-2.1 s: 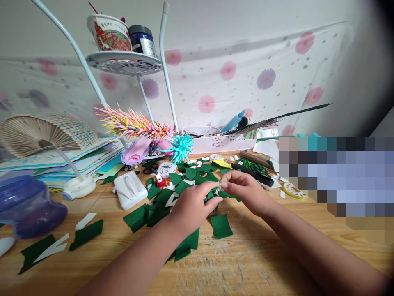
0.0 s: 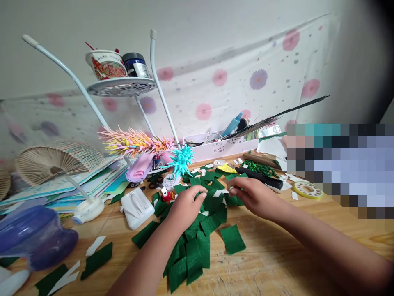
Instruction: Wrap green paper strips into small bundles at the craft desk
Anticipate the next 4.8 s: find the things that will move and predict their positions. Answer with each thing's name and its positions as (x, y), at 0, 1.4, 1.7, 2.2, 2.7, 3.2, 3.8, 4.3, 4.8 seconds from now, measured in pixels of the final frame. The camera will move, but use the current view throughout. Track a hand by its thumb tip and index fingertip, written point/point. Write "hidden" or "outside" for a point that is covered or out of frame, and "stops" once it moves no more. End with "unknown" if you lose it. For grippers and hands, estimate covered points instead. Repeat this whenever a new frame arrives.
small white paper wad: hidden hidden hidden hidden hidden hidden hidden (231, 202) (229, 213)
green crepe paper piece: hidden hidden hidden (213, 199) (216, 192) (219, 196) (218, 197) (220, 201) (221, 207)
left hand: (205, 193)/(209, 193) (202, 194)/(204, 188) (203, 194)/(206, 179) (212, 207)/(216, 191) (211, 194)/(211, 187) (217, 201)/(218, 191) (212, 196)/(212, 186) (207, 191)/(208, 185) (223, 203)/(221, 204)
right hand: (234, 190)/(231, 194) (232, 191)/(247, 197) (235, 187)/(246, 197) (222, 214)/(226, 215) (226, 194)/(232, 202) (221, 208)/(224, 214) (231, 200)/(236, 208) (226, 208)/(236, 214) (226, 223)/(231, 225)

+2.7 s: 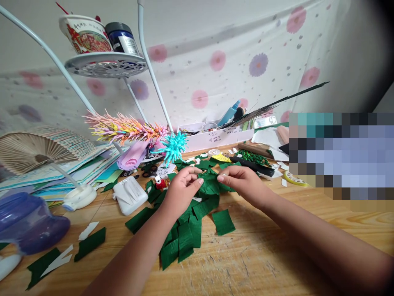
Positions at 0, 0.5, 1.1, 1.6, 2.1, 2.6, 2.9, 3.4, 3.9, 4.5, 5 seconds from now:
small white paper wad: hidden hidden hidden (222, 188) (220, 198) (222, 194) (226, 183) (226, 183) (230, 179) hidden hidden
green crepe paper piece: (208, 179) (211, 182) (210, 183) (212, 187) (212, 193) (212, 191) (217, 181) (217, 178) (220, 177) (209, 183) (206, 184)
left hand: (203, 181)/(203, 174) (209, 187)/(210, 178) (204, 182)/(204, 173) (199, 178)/(200, 172) (214, 189)/(213, 190) (196, 173)/(200, 178) (201, 192)/(214, 197) (212, 194)/(215, 198) (198, 181)/(202, 188) (202, 178)/(197, 185) (202, 180)/(198, 186)
right hand: (217, 180)/(223, 188) (212, 193)/(215, 199) (222, 186)/(227, 193) (217, 194)/(227, 199) (216, 207)/(221, 209) (218, 201)/(227, 205) (221, 188)/(228, 193) (220, 189)/(227, 195) (225, 186)/(231, 189) (220, 180)/(229, 192) (226, 170)/(224, 176)

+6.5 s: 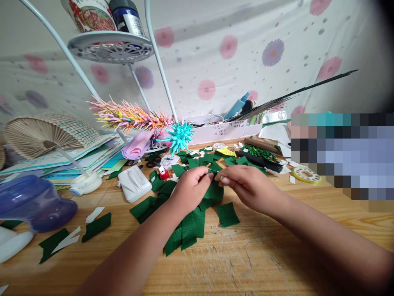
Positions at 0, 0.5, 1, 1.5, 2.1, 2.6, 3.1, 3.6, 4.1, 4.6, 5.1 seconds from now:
small white paper wad: hidden hidden hidden (220, 193) (224, 192) (223, 189) (226, 195) (223, 193) (228, 181) hidden hidden
green crepe paper piece: (214, 189) (222, 205) (219, 207) (218, 211) (219, 204) (221, 200) (222, 201) (218, 199) (216, 184) (215, 184) (214, 181)
left hand: (212, 175)/(210, 184) (216, 189)/(213, 198) (217, 189)/(214, 201) (216, 192)/(216, 202) (224, 194)/(222, 198) (221, 187)/(220, 190) (225, 196)/(220, 197) (222, 192)/(216, 193) (224, 190)/(220, 174) (221, 184)/(218, 186) (218, 182)/(219, 184)
right hand: (223, 180)/(218, 184) (216, 192)/(228, 194) (221, 194)/(220, 186) (219, 200)/(217, 193) (224, 198)/(230, 193) (230, 187)/(225, 189) (229, 199)/(231, 194) (226, 197)/(224, 197) (229, 183)/(232, 181) (227, 185)/(231, 181) (224, 185)/(224, 183)

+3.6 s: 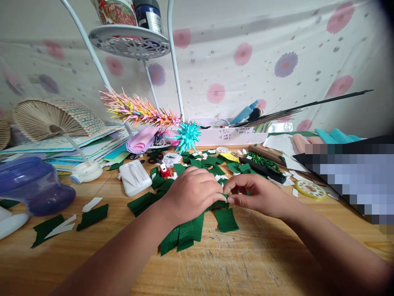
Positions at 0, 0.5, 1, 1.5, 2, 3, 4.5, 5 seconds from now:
small white paper wad: (226, 197) (233, 185) hidden hidden hidden hidden hidden hidden
green crepe paper piece: (220, 203) (220, 188) (219, 187) (218, 184) (220, 179) (219, 177) (242, 188) (241, 186)
left hand: (225, 196)/(219, 197) (228, 194)/(225, 178) (225, 188)/(221, 190) (222, 185)/(223, 188) (226, 184)/(225, 181) (224, 183)/(224, 181) (230, 202)/(242, 195) (235, 195)/(249, 201)
right hand: (229, 201)/(227, 201) (234, 188)/(237, 187) (232, 190)/(236, 186) (229, 189)/(228, 187) (227, 186)/(231, 185) (226, 186)/(225, 184) (226, 203)/(222, 160) (227, 202)/(218, 162)

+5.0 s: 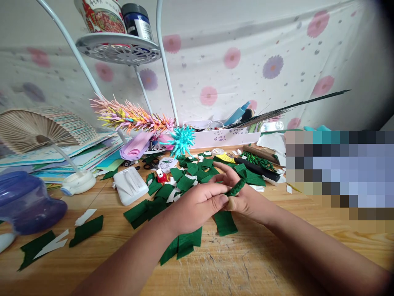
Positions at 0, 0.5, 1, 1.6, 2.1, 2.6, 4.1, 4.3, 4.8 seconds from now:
green crepe paper piece: (236, 188) (226, 184) (223, 181) (222, 179) (220, 180) (215, 183) (220, 177) (221, 176) (216, 186)
left hand: (231, 197)/(245, 203) (218, 190)/(222, 179) (216, 185)/(209, 181) (214, 183)/(213, 180) (217, 182)/(215, 178) (218, 186)/(217, 180) (211, 182)/(210, 178) (211, 181)/(211, 178) (215, 187)/(221, 185)
right hand: (224, 205)/(213, 165) (225, 189)/(219, 176) (225, 185)/(222, 181) (227, 181)/(224, 179) (224, 182)/(224, 183) (221, 186)/(219, 187) (232, 166)/(222, 168) (231, 175)/(230, 168) (221, 190)/(218, 182)

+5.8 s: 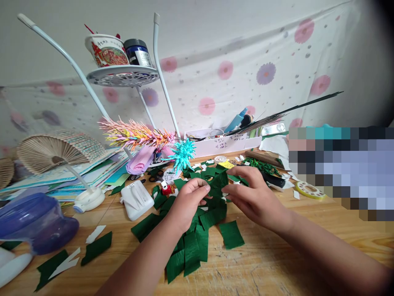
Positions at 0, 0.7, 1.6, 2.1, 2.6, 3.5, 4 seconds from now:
small white paper wad: (224, 195) hidden (226, 202) (228, 208) (223, 280) (223, 200) (219, 200)
green crepe paper piece: (218, 187) (217, 197) (216, 201) (223, 222) (220, 210) (212, 200) (216, 216)
left hand: (208, 186)/(207, 188) (219, 208)/(223, 184) (204, 185)/(203, 176) (227, 215)/(226, 204) (221, 199)/(217, 201) (211, 189)/(204, 200) (215, 199)/(209, 209)
right hand: (232, 193)/(225, 192) (231, 202)/(220, 202) (231, 201)/(223, 204) (231, 211)/(220, 212) (226, 195)/(220, 191) (223, 204)/(222, 204) (221, 204)/(220, 203)

